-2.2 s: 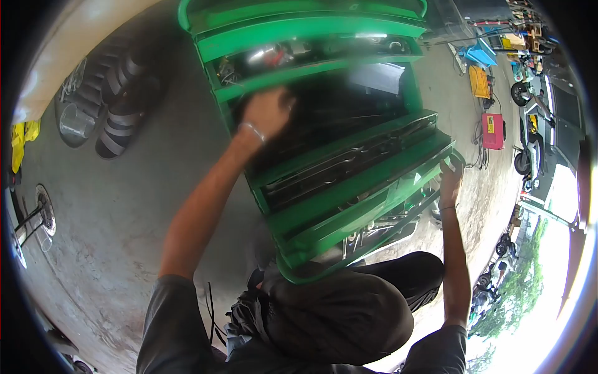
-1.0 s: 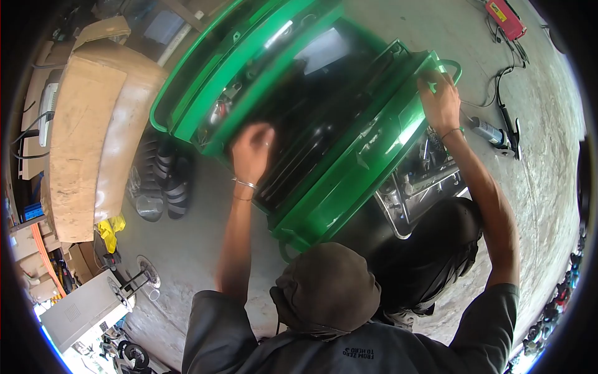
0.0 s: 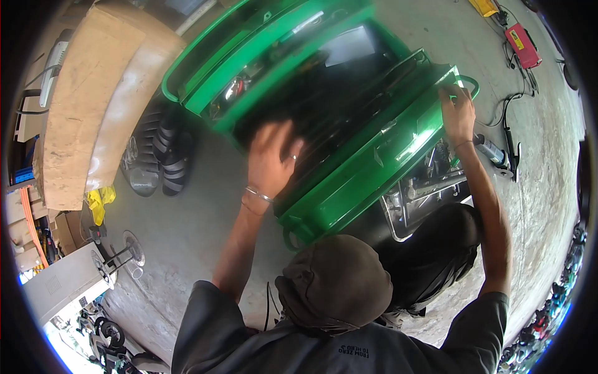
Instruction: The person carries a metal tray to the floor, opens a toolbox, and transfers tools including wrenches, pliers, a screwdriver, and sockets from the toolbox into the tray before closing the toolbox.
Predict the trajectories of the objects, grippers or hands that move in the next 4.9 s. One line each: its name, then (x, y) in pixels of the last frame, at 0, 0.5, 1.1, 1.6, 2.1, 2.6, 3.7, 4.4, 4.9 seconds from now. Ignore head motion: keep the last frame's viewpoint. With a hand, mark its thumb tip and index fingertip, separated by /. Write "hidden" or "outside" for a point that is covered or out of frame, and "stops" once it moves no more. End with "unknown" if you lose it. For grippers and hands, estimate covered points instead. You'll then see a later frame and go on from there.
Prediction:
green cantilever toolbox: (322, 117) (322, 117) (324, 110) (321, 106) (320, 106) (316, 105) (309, 98) stops
left hand: (298, 143)/(289, 125) (192, 60)/(171, 56) (217, 85)/(176, 75) (208, 84)/(171, 64) (204, 80)/(170, 64) stops
right hand: (443, 91)/(444, 87) (444, 90)/(454, 79) stops

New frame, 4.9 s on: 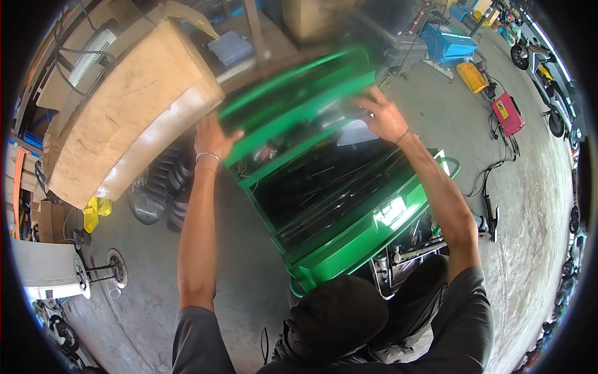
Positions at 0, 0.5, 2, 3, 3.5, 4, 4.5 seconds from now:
green cantilever toolbox: (320, 168) (325, 175) (345, 196) (346, 187) (344, 185) (349, 180) (350, 181)
chrome ratchet wrench: (344, 117) (476, 194) (411, 240) stops
left hand: (239, 135)/(213, 112) (237, 131)/(212, 111) (263, 170)/(245, 171) (287, 164)/(269, 171) (286, 161)/(268, 169) stops
right hand: (367, 118)/(356, 100) (476, 208)/(481, 190) (431, 194)/(428, 180) (406, 112)/(409, 110) (398, 109)/(405, 110) stops

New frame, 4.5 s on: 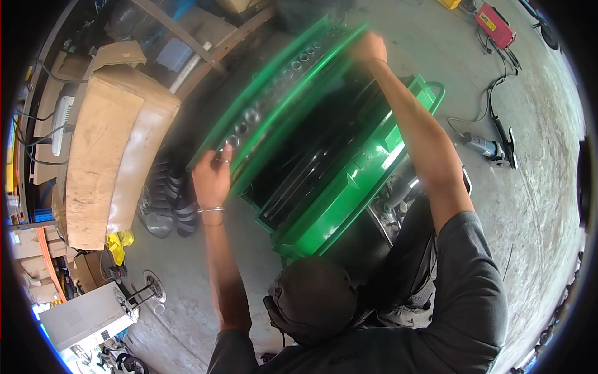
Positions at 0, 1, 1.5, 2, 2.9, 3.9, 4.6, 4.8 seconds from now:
green cantilever toolbox: (313, 140) (309, 142) (310, 139) (310, 141) (309, 138) (306, 134) (297, 140) (295, 144)
handful of chrome sockets: hidden hidden hidden hidden (373, 13) hidden (344, 15) (342, 15)
right hand: (347, 46)/(358, 44) (350, 46)/(358, 44) (353, 45)/(358, 42) (351, 45)/(357, 42) outside (338, 27)/(338, 23) (329, 9)/(330, 9) (325, 44)/(323, 39)

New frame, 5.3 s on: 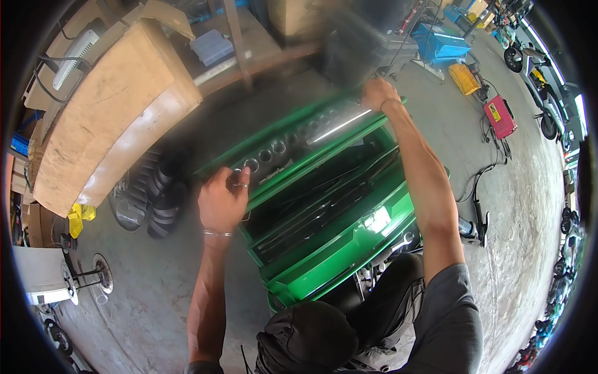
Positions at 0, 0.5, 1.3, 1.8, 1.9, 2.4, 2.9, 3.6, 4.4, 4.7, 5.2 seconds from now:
green cantilever toolbox: (318, 196) (323, 196) (319, 199) (313, 197) (313, 198) (323, 194) (329, 180) (322, 186) stops
handful of chrome sockets: (391, 85) (389, 84) (365, 90) (351, 94) (356, 89) (474, 219) (421, 278) (405, 281) (396, 276) stops
large chrome socket: (236, 177) (236, 177) (236, 177) (227, 176) (230, 175) hidden hidden (312, 186) (373, 278) (382, 292) (382, 292)
left hand: (246, 171)/(233, 180) (247, 170)/(234, 181) (247, 172)/(235, 177) (234, 174)/(226, 173) (237, 176)/(229, 172) (271, 163)/(264, 154) (268, 157)/(255, 149) (363, 188)/(355, 183) (406, 292)/(409, 291) (424, 254)/(432, 245) (315, 151)/(286, 144)
right hand: (367, 98)/(368, 92) (390, 62)/(384, 67) (344, 112)/(339, 106) (346, 104)/(341, 97) (349, 99)/(345, 91) (485, 204)/(474, 196) (433, 270)/(426, 267) (401, 284)/(406, 273) (395, 287)/(398, 277) (432, 273)/(425, 267) (397, 139)/(397, 129)

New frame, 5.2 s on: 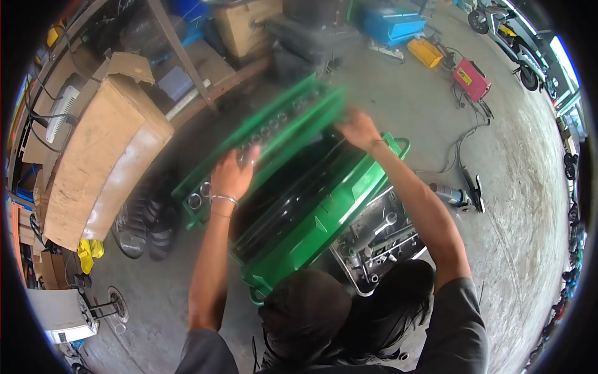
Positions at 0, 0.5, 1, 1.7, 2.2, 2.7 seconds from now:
small chrome socket: hidden hidden hidden (327, 109) (440, 201) (425, 236)
right hand: (340, 123)/(342, 115) (316, 112)/(325, 103) (321, 107)/(329, 99) (321, 113)/(333, 91) (424, 200)/(432, 180) (419, 243)/(424, 231)

